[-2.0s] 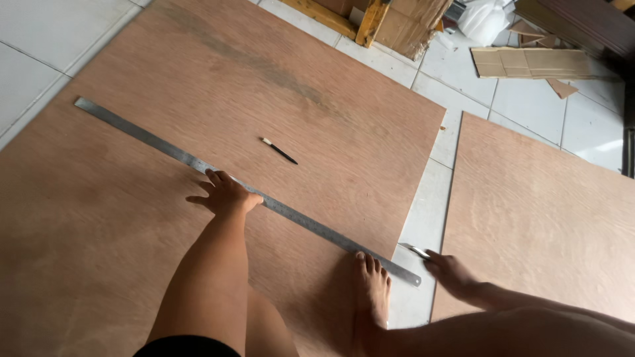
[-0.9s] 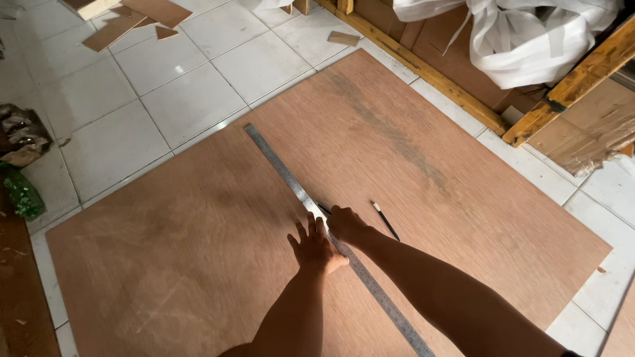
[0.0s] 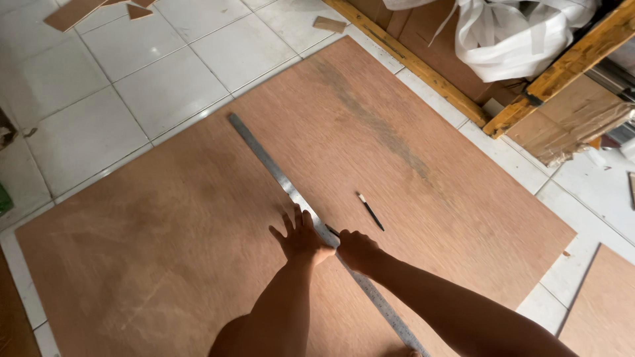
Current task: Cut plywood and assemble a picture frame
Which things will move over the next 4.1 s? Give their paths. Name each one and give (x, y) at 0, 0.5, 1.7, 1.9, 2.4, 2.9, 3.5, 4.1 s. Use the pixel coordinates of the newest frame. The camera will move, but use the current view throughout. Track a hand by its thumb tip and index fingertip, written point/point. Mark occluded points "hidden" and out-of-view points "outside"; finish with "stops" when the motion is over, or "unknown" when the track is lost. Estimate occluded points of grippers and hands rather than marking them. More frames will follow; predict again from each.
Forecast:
metal utility knife: (333, 231) (337, 232) (353, 253) (361, 264) (378, 285) (409, 325) outside outside
right hand: (342, 255)/(347, 252) (346, 253)/(351, 253) (361, 276)/(365, 273) (368, 288)/(372, 284) (383, 307)/(385, 303) (422, 355)/(424, 354) outside outside

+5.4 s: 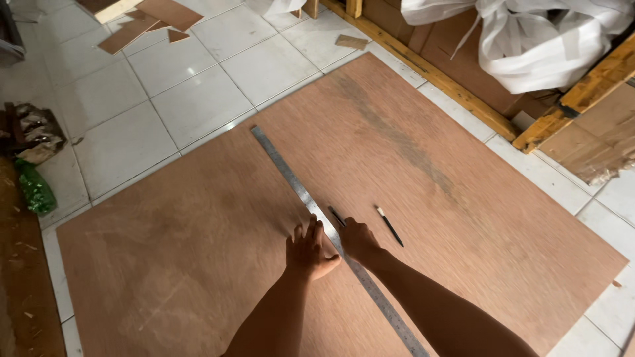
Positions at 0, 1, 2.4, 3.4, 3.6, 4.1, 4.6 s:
metal utility knife: (338, 218) (352, 247) (409, 322) outside outside (427, 259) outside
black pen with white cap: (390, 226) (390, 226) (390, 226) (390, 226) (390, 226) (390, 226) (380, 242)
left hand: (342, 263)/(322, 228) (330, 259)/(322, 230) (340, 258)/(324, 232) (339, 259)/(323, 227) (335, 258)/(324, 228) (338, 227)/(333, 226) (335, 292)/(346, 265)
right hand: (337, 230)/(343, 233) (360, 272)/(363, 272) (432, 356)/(428, 353) outside outside (420, 274)/(417, 277) (380, 249)/(384, 229)

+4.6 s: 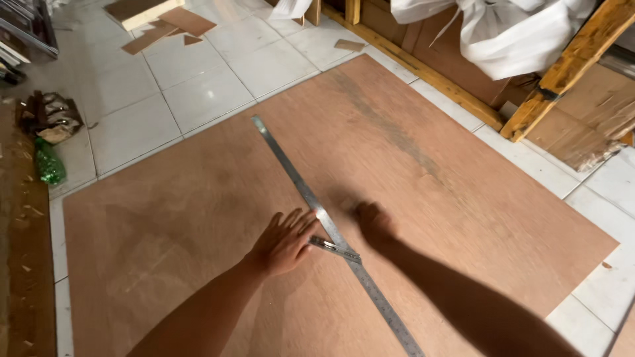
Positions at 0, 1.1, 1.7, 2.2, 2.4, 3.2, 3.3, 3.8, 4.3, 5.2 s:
long steel ruler: (323, 218) (308, 229) (307, 231) (308, 231) (307, 228) (324, 246) (323, 244) (307, 224) stops
black pen with white cap: (357, 208) (297, 297) stops
large plywood sheet: (203, 258) (203, 258) (202, 265) (198, 268) (191, 268) (188, 269) (186, 269) (184, 279) stops
plywood piece with dark streak: (412, 178) (411, 184) (411, 174) (434, 166) (438, 167) (439, 157) (438, 160) (418, 186) (418, 186) (444, 149)
left hand: (310, 251)/(322, 226) (342, 270)/(341, 242) (343, 276)/(345, 245) (343, 281)/(346, 244) (344, 281)/(345, 244) (354, 293)/(356, 257) (352, 292)/(356, 256) (302, 259)/(304, 226) (303, 285)/(308, 249) (351, 237)/(330, 204)
right hand: (356, 213)/(361, 195) (511, 215)/(554, 200) (553, 161)/(591, 183) (587, 143)/outside (598, 132)/outside outside outside (400, 243)/(412, 210) (440, 246)/(462, 232) outside/(623, 247)

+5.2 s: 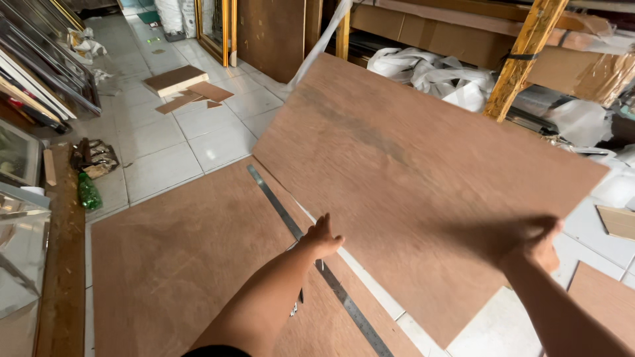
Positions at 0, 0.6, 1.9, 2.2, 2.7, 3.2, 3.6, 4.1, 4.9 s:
large plywood sheet: (208, 273) (208, 273) (208, 273) (208, 273) (212, 287) (230, 309) (223, 306) (243, 287) (352, 258)
plywood piece with dark streak: (412, 178) (404, 171) (358, 154) stops
left hand: (344, 240)/(327, 218) (333, 231)/(307, 218) (291, 272)/(278, 271) (283, 265)/(270, 260) (262, 281)/(248, 270) (272, 275)/(269, 259) (297, 292)/(275, 275) (301, 312)/(284, 280) (305, 280)/(292, 255)
right hand: (552, 224)/(540, 239) (558, 193)/(531, 212) (341, 282)/(341, 265) (335, 291)/(337, 259) (351, 285)/(358, 286) (375, 284)/(388, 294) (352, 294)/(368, 278) (368, 269)/(368, 266) (384, 283)/(400, 265)

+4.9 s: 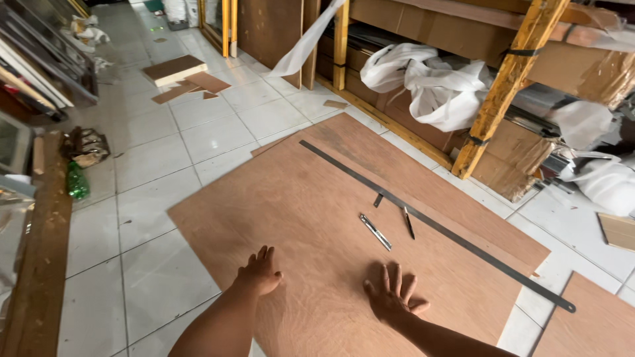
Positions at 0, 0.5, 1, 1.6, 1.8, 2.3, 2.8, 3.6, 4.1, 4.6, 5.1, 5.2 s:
long steel ruler: (409, 210) (409, 210) (409, 210) (409, 210) (409, 210) (409, 210) (371, 190) (311, 259) (302, 275) (289, 351) (304, 293) (304, 293)
metal utility knife: (375, 232) (375, 232) (375, 232) (375, 232) (375, 232) (339, 249) (306, 279) (306, 279) (306, 279) (296, 338) (305, 280) (305, 280)
black pen with white cap: (409, 222) (409, 222) (409, 222) (396, 187) (395, 184) (331, 229) (304, 271) (304, 271) (304, 271) (293, 334) (300, 277) (300, 277)
small spare knife blade: (378, 199) (378, 199) (378, 199) (378, 199) (378, 199) (378, 199) (378, 199) (378, 199) (294, 240) (286, 325) (297, 275) (297, 275)
large plywood sheet: (332, 258) (346, 251) (336, 274) (346, 270) (346, 270) (346, 270) (346, 270) (346, 270) (346, 270) (346, 270) (342, 253) (344, 241)
left hand: (284, 278)/(273, 252) (320, 326)/(314, 294) unknown
right hand: (366, 284)/(385, 267) (415, 272)/(420, 251) (380, 286)/(385, 260) (401, 218)/(408, 204) (405, 210)/(404, 201) (351, 268)/(346, 266) (365, 213)/(373, 189) (313, 266)/(311, 256) (305, 282)/(299, 258) (298, 349)/(292, 316) (319, 277)/(332, 253) (313, 259)/(331, 240)

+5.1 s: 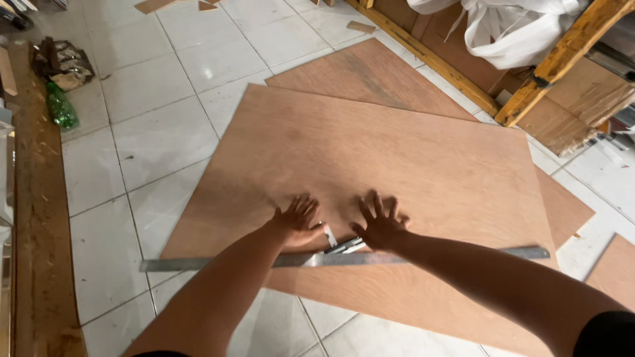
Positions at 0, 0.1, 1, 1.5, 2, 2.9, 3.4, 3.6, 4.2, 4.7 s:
long steel ruler: (342, 259) (342, 259) (301, 304) (301, 348) hidden hidden hidden hidden hidden hidden
metal utility knife: (345, 247) (345, 247) (309, 285) (320, 335) hidden hidden hidden hidden hidden hidden
black pen with white cap: (342, 244) (342, 244) (307, 280) (301, 325) hidden hidden hidden hidden hidden hidden
large plywood sheet: (367, 203) (371, 190) (364, 187) (364, 187) (360, 184) (338, 134) outside hidden hidden hidden
left hand: (329, 229)/(321, 208) (331, 209)/(321, 194) (308, 299)/(311, 278) (313, 269)/(316, 248) (325, 247)/(315, 225) (508, 155)/(483, 137) outside unknown
right hand: (347, 229)/(360, 204) (342, 210)/(359, 190) (329, 308)/(312, 284) (357, 270)/(346, 251) (472, 241)/(493, 227) (482, 122)/(496, 126) outside unknown

